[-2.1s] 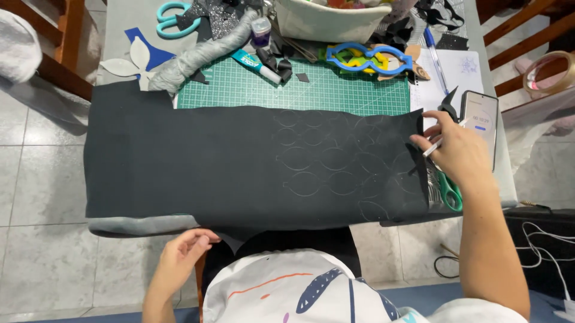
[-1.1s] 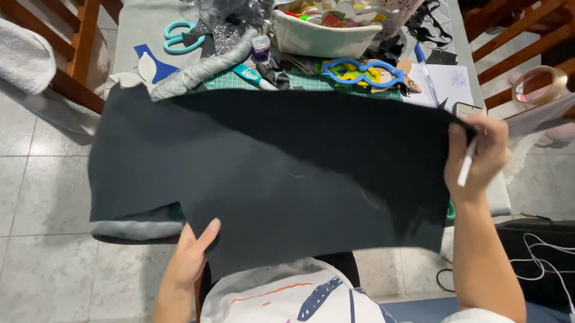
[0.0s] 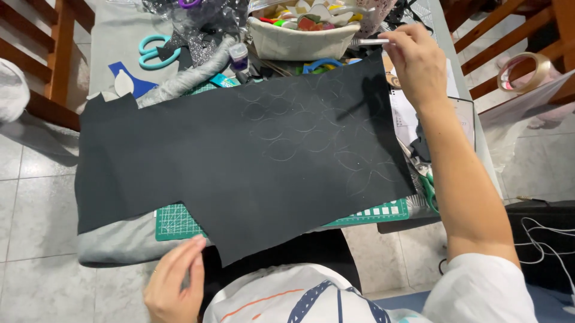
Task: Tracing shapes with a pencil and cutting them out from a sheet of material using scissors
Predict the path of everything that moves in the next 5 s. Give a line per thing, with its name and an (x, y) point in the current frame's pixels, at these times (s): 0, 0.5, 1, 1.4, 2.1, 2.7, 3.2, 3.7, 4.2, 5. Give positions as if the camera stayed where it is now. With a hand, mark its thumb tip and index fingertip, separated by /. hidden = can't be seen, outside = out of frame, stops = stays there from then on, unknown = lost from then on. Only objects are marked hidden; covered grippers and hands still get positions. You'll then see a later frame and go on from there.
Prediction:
black sheet with traced shapes: (247, 157) (243, 160) (243, 160) (243, 160) (245, 157) (242, 175) (247, 174) (249, 174) (247, 170) (242, 169)
white pencil: (377, 41) (410, 85) (411, 99) stops
green-handled scissors: (424, 177) (424, 177) (424, 177) (433, 185) (465, 194) (443, 194) (443, 204) (419, 297) (364, 258) (363, 260)
left hand: (194, 250)/(202, 241) (252, 269)/(262, 258) (294, 255)/(309, 250) (311, 244)/(320, 231) (350, 196)/(366, 201) (339, 234)/(356, 240) (341, 227)/(363, 245) (342, 232)/(353, 244) (341, 232)/(347, 246) (336, 234)/(339, 253)
right hand: (389, 42)/(383, 37) (417, 98)/(422, 86) (453, 176)/(463, 168) (444, 207)/(446, 187) (446, 211)/(456, 206) (419, 219)/(433, 212) (418, 225)/(432, 222) outside/(418, 315) (365, 281)/(357, 284) (367, 285)/(355, 285)

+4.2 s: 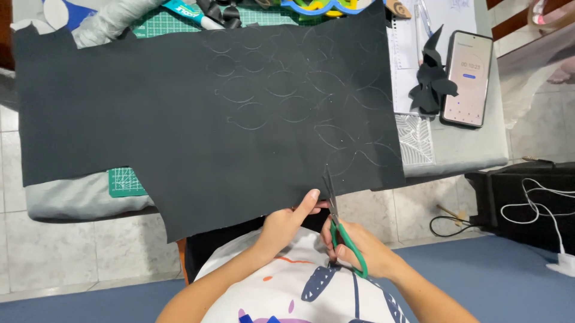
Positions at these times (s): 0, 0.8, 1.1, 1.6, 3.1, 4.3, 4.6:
green-handled scissors: (336, 223) (335, 224) (347, 239) (448, 237) (438, 177) (422, 182) (420, 179)
left hand: (317, 192)/(325, 207) (313, 194)/(317, 213) (313, 195)/(324, 210) (360, 193)/(372, 196) (396, 184)/(397, 185) (400, 185)/(409, 196) (400, 186)/(410, 201)
right hand: (337, 246)/(331, 246) (338, 250)/(329, 248) (350, 269)/(350, 258) (453, 272)/(442, 263) (459, 205)/(451, 200) (452, 200)/(430, 208) (458, 188)/(424, 208)

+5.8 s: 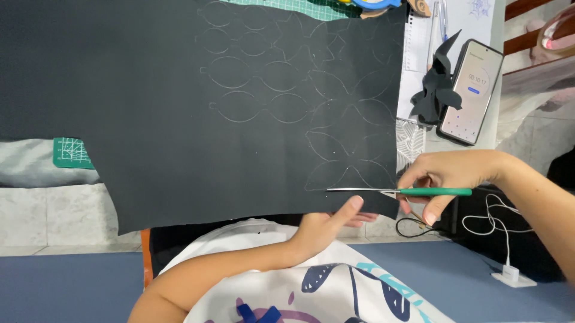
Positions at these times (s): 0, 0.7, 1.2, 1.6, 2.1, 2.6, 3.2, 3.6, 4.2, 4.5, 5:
black sheet with traced shapes: (189, 97) (187, 96) (186, 95) (191, 97) (191, 100) (188, 110) (191, 112) (190, 112) (190, 118) (190, 115) (189, 113)
green-handled scissors: (398, 191) (376, 190) (366, 191) (360, 195) (359, 199) (365, 222) (351, 233) (335, 235) (313, 236) (308, 232) (310, 226)
left hand: (360, 198)/(373, 220) (361, 200)/(373, 223) (362, 201)/(376, 223) (365, 203)/(376, 232) (364, 220)/(372, 218) (298, 213)/(321, 229) (309, 216)/(324, 234) (308, 218)/(315, 239) (297, 209)/(275, 248) (300, 212)/(285, 250) (298, 213)/(289, 252)
right hand: (424, 227)/(410, 215) (405, 225)/(400, 205) (394, 227)/(380, 211) (385, 229)/(380, 212) (386, 236)/(360, 216) (374, 256)/(363, 248) (357, 263)/(337, 253) (330, 272)/(322, 257) (316, 269)/(297, 258) (306, 258)/(292, 254) (306, 249)/(294, 251)

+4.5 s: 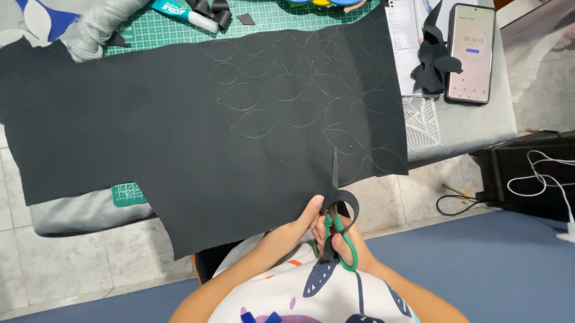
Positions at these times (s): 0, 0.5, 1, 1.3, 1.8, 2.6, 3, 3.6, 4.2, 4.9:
green-handled scissors: (334, 215) (334, 210) (337, 196) (336, 192) (332, 180) (336, 177) (329, 179) (376, 209) (338, 140) (342, 135)
left hand: (322, 198)/(317, 236) (319, 199)/(320, 237) (317, 202)/(329, 233) (312, 203)/(326, 222) (314, 209)/(329, 231) (309, 205)/(321, 202) (303, 207)/(314, 229) (308, 212)/(311, 228) (305, 211)/(303, 235) (302, 209)/(304, 207)
right hand: (336, 239)/(324, 240) (334, 230)/(326, 237) (340, 216)/(330, 225) (330, 217)/(328, 220) (334, 202)/(330, 219) (324, 189)/(326, 208) (318, 193)/(329, 210) (379, 231)/(388, 252) (351, 155)/(365, 159) (363, 161)/(371, 147)

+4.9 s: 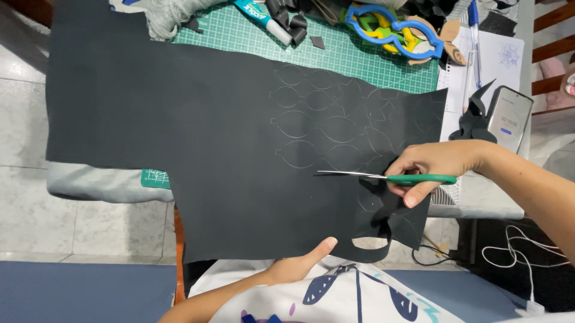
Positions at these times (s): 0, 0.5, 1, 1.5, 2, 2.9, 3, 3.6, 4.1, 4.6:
black sheet with traced shapes: (249, 148) (249, 149) (250, 152) (249, 152) (248, 152) (245, 152) (246, 151) (242, 153) (238, 154) (247, 150)
green-handled scissors: (386, 178) (379, 177) (367, 180) (355, 181) (343, 181) (329, 199) (326, 199) (307, 201) (304, 201) (297, 202)
left hand: (333, 238)/(325, 233) (334, 240)/(333, 228) (335, 241)/(329, 228) (335, 241)/(332, 230) (333, 242)/(333, 224) (332, 250)/(342, 235) (332, 248)/(344, 237) (325, 274)/(338, 284) (314, 281)/(326, 284) (214, 232)/(227, 210)
right hand: (403, 209)/(410, 196) (398, 207)/(403, 196) (384, 210)/(394, 198) (369, 211)/(380, 200) (359, 208)/(351, 209) (330, 220)/(337, 224) (319, 220)/(328, 229) (306, 222)/(302, 227) (299, 220)/(310, 228) (296, 212)/(304, 229)

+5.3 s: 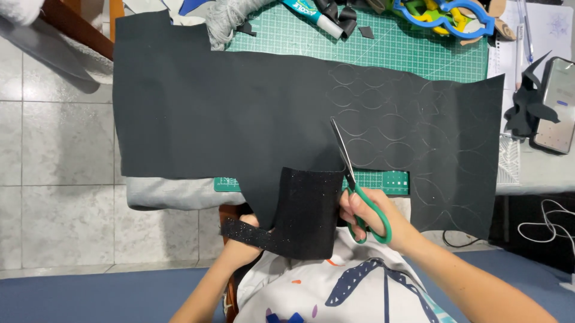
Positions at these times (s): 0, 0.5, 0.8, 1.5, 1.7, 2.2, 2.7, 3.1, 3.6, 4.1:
black sheet with traced shapes: (307, 144) (306, 137) (306, 137) (315, 126) (314, 126) (314, 126) (317, 121) stops
green-handled scissors: (355, 187) (353, 178) (353, 180) (350, 175) (348, 175) (349, 169) (349, 161) (348, 153) (343, 148) (340, 141)
left hand: (281, 227)/(285, 221) (269, 261)/(275, 245) (242, 179)/(264, 156) (304, 86)/(301, 70) (304, 84)/(307, 66) (307, 85)/(314, 65) (308, 82)/(324, 57) (330, 73)/(351, 25) (329, 74)/(351, 18) (327, 77)/(349, 13)
right hand: (349, 193)/(351, 217) (342, 193)/(348, 208) (337, 202)/(352, 210) (338, 199)/(349, 204) (332, 199)/(349, 205) (333, 192)/(345, 199) (329, 185)/(347, 192) (337, 180)/(341, 183) (327, 177)/(337, 179) (321, 170)/(334, 174)

